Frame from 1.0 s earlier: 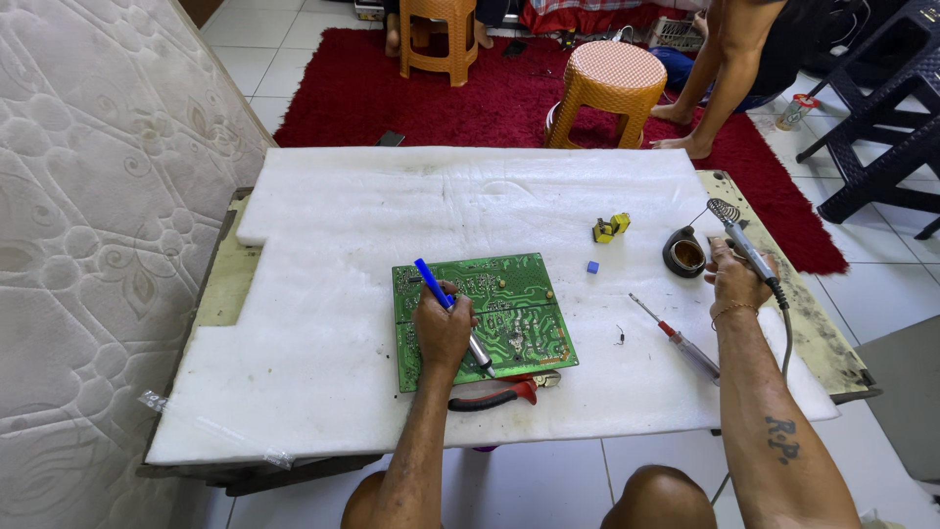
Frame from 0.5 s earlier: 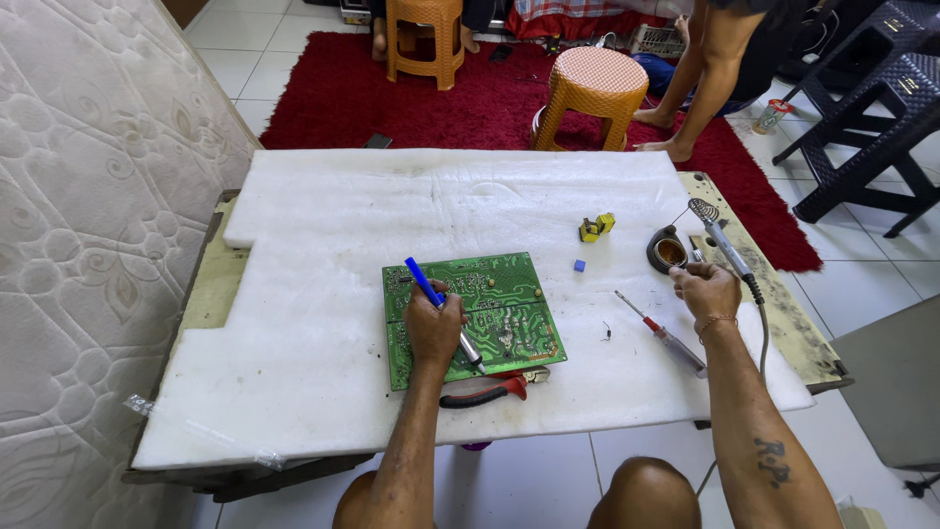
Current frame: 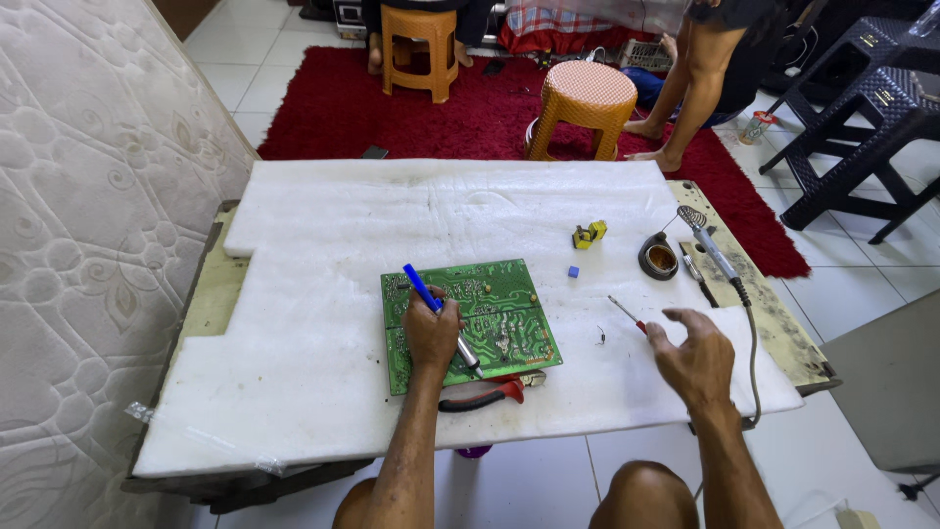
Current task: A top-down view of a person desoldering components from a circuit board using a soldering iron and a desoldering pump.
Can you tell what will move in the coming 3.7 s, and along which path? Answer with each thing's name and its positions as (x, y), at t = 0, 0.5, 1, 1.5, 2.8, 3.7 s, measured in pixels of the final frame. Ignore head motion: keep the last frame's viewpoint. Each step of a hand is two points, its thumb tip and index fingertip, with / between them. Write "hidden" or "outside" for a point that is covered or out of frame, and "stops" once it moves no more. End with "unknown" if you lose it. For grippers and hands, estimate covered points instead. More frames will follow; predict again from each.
right hand: (652, 327)/(663, 315) (638, 430)/(630, 420) (627, 420)/(627, 433) stops

